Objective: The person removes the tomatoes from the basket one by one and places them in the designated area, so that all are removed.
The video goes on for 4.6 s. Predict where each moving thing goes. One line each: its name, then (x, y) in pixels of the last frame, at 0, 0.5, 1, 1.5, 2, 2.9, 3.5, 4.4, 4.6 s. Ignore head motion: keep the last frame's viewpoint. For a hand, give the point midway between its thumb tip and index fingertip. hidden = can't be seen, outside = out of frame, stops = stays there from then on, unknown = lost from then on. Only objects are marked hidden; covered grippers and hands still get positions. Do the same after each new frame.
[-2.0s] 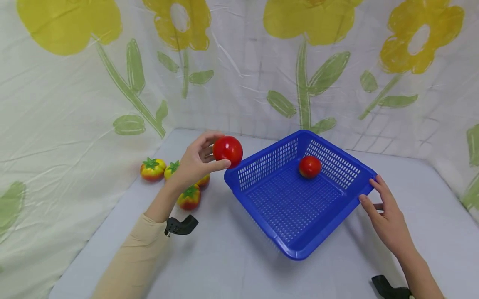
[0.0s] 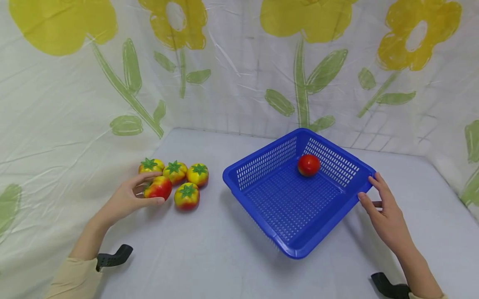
red and yellow tomato: (158, 189) (159, 193) (161, 197) stops
left hand: (158, 186) (160, 191) (161, 194) (159, 195) (156, 187) (195, 166) (260, 158) (318, 153) (320, 151)

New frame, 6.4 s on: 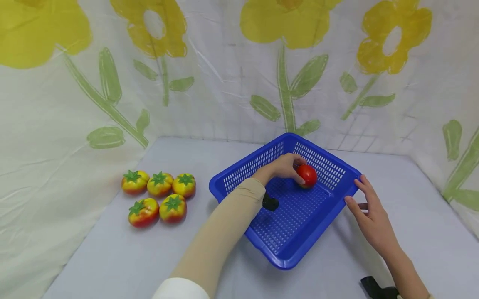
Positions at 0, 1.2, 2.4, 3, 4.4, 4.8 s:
red and yellow tomato: (305, 176) (308, 180) (308, 172) (309, 168) (314, 153) (304, 148)
left hand: (302, 172) (306, 177) (308, 167) (308, 164) (313, 150) (305, 146)

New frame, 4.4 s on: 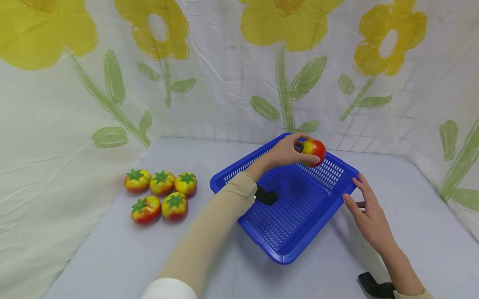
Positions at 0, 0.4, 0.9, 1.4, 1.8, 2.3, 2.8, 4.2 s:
red and yellow tomato: (312, 152) (302, 147) (291, 146) (272, 148) (252, 150) (213, 156) (167, 170) (120, 193)
left hand: (312, 150) (304, 145) (291, 146) (273, 147) (254, 148) (214, 152) (165, 166) (119, 190)

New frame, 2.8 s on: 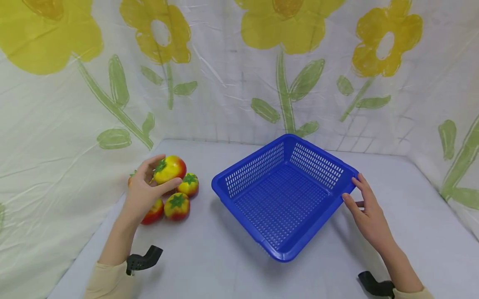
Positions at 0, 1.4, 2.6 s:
red and yellow tomato: (170, 170) (124, 193) (126, 203)
left hand: (168, 166) (123, 190) (123, 190)

